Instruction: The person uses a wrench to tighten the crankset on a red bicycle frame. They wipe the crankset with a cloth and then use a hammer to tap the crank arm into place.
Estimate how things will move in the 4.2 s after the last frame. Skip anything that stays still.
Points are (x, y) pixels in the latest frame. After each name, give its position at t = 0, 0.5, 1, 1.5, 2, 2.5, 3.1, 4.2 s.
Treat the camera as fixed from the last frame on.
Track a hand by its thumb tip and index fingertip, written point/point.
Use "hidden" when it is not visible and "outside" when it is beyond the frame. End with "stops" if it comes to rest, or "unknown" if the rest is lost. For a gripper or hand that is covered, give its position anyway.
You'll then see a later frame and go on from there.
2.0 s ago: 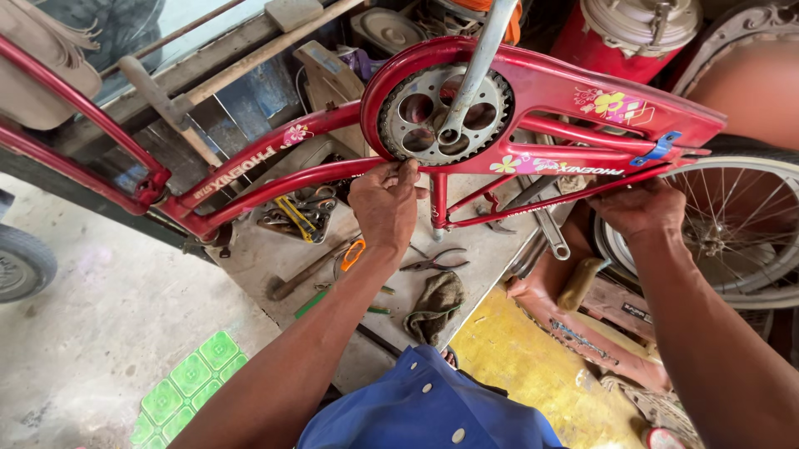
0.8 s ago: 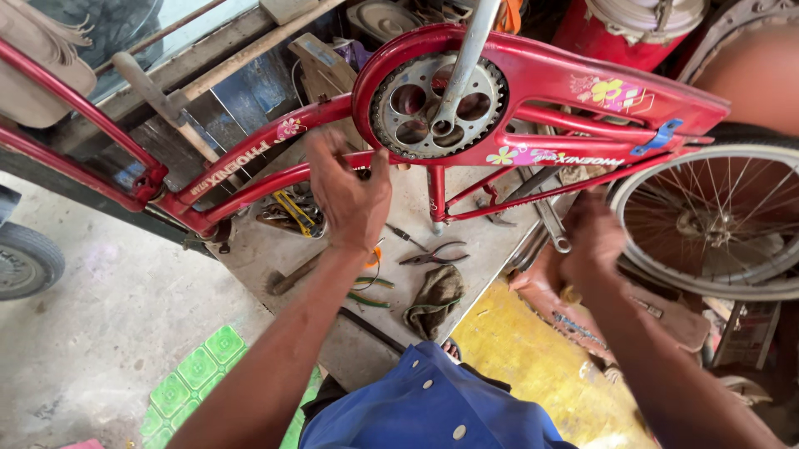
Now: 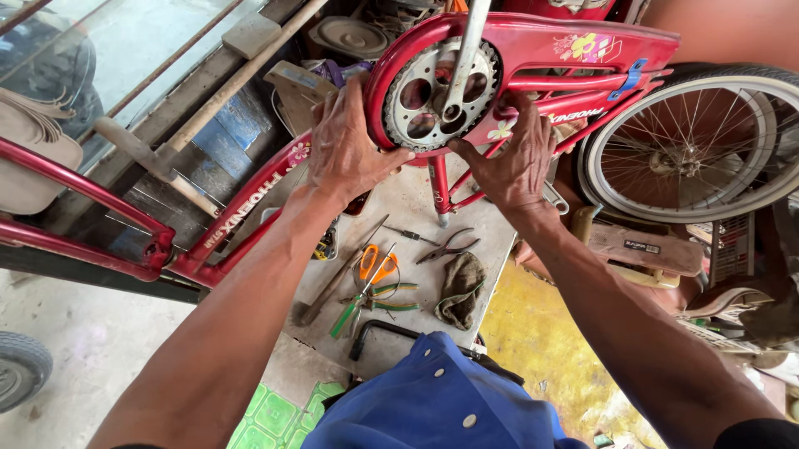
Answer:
red chain guard with flower stickers: (522, 62) (524, 59) (519, 46) (518, 48) (520, 48) (521, 50) (494, 55) (571, 51)
left hand: (410, 154)/(364, 73) (412, 149)/(371, 96) (404, 141)/(358, 75) (404, 145)/(367, 87) (406, 141)/(375, 83) (407, 137)/(368, 94) (415, 137)/(375, 97) (405, 144)/(370, 91)
right hand: (448, 148)/(507, 96) (452, 144)/(507, 104) (444, 136)/(501, 94) (446, 137)/(502, 100) (447, 136)/(504, 94) (447, 139)/(507, 97) outside outside

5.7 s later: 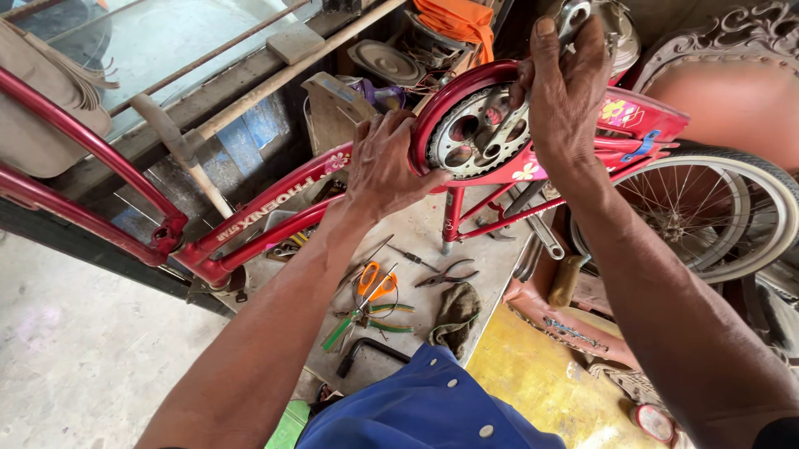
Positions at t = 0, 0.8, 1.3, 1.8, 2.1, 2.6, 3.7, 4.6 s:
red chain guard with flower stickers: (608, 122) (548, 113) (546, 115) (544, 115) (543, 114) (546, 113) (552, 113) (521, 116)
left hand: (446, 176)/(420, 124) (463, 151)/(441, 124) (464, 156)/(417, 112) (444, 171)/(400, 145) (424, 183)/(391, 154) (428, 180)/(422, 115) (449, 174)/(421, 135) (500, 128)/(461, 54)
right hand: (546, 18)/(542, 31) (501, 162)/(547, 57) (497, 153)/(543, 62) (497, 155)/(550, 66) (498, 156)/(545, 68) (582, 6)/(572, 42) (648, 179)/(636, 185) (626, 164)/(618, 158)

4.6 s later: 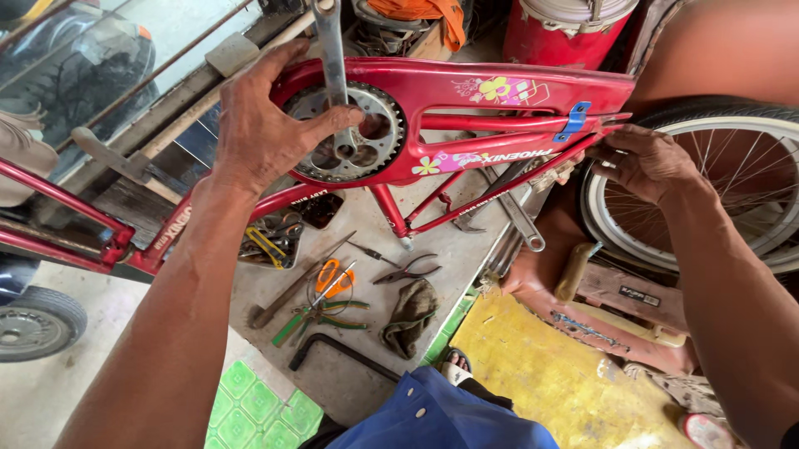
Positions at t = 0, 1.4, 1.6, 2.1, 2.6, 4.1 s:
left hand: (355, 122)/(307, 48) (361, 89)/(319, 49) (357, 51)/(328, 30) (350, 38)/(327, 48) (347, 21)/(328, 42) (348, 6)/(336, 20)
right hand: (612, 134)/(605, 128) (614, 123)/(604, 107) (618, 128)/(607, 120) (632, 100)/(630, 89) (649, 111)/(651, 106) (636, 63)/(612, 58)

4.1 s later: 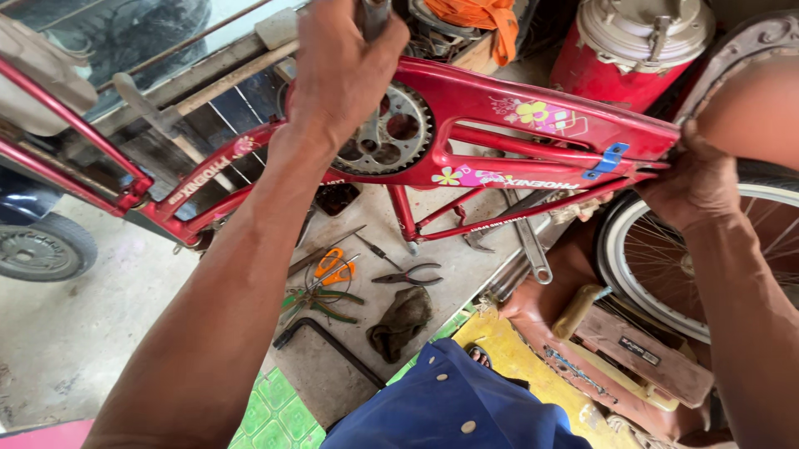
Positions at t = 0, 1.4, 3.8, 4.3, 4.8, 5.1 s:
red chain guard with flower stickers: (468, 106) (466, 105) (492, 149) (486, 142) (472, 153) (476, 119)
small black-handled screwdriver: (377, 251) (377, 251) (377, 251) (380, 254) (378, 249) (389, 237)
left hand: (399, 13)/(386, 24) outside/(400, 14) (382, 158)/(356, 123) (379, 162)/(361, 129) (379, 161)/(351, 110) (370, 161)/(342, 107)
right hand: (681, 122)/(657, 111) (668, 118)/(632, 116) (389, 269)/(390, 271) (386, 268)/(397, 259) (381, 256)/(389, 246) (394, 247)/(398, 242)

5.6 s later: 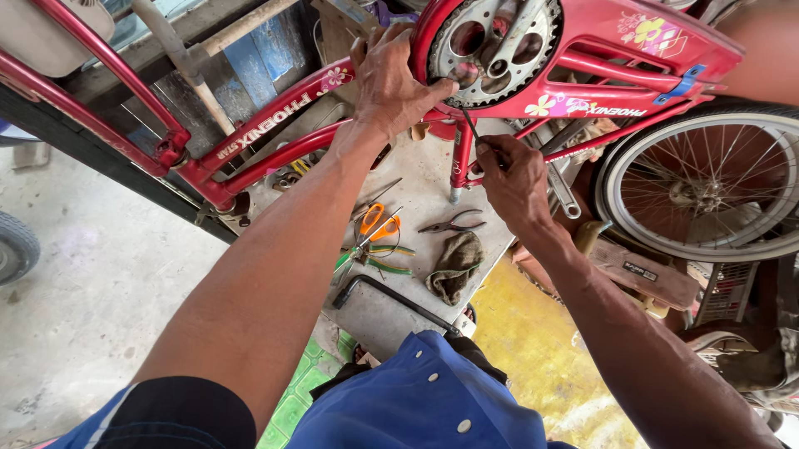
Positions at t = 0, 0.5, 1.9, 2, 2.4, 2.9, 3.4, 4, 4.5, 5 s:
small black-handled screwdriver: (478, 140) (480, 134) (464, 128) (465, 128) (468, 129) (473, 128) (461, 130) (455, 129) (484, 107) (488, 99)
left hand: (452, 89)/(431, 48) (445, 96)/(426, 37) (437, 97)/(430, 40) (437, 97)/(431, 42) (436, 97)/(430, 42) (435, 96)/(426, 40) (433, 98)/(424, 38) (435, 98)/(424, 40) (438, 96)/(430, 43) (442, 90)/(434, 51)
right hand: (483, 147)/(482, 145) (481, 136)/(480, 140) (469, 132)/(466, 140) (472, 134)/(468, 134) (474, 133)/(471, 131) (479, 134)/(477, 132) (467, 131)/(464, 134) (458, 133)/(452, 134) (483, 104)/(483, 106) (486, 97)/(501, 107)

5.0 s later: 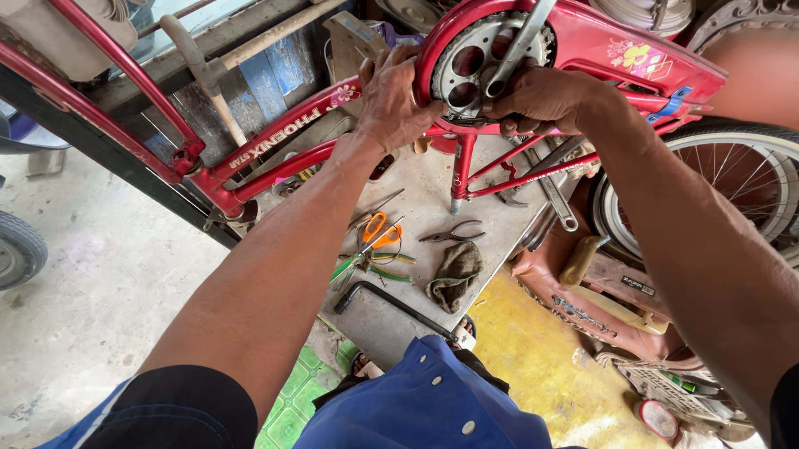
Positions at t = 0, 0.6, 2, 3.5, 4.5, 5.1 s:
red chain guard with flower stickers: (578, 52) (574, 53) (571, 50) (570, 53) (573, 89) (563, 87)
small black-handled screwdriver: (487, 116) (485, 115) (495, 106) (413, 239) (429, 240) (429, 240)
left hand: (444, 107)/(437, 71) (443, 107)/(437, 68) (439, 112)/(434, 64) (446, 111)/(434, 79) (469, 86)/(426, 49) (469, 78)/(446, 43)
right hand: (485, 113)/(499, 123) (485, 116)/(495, 115) (507, 112)/(505, 103) (410, 246)/(415, 242) (521, 69)/(550, 0) (514, 62)/outside

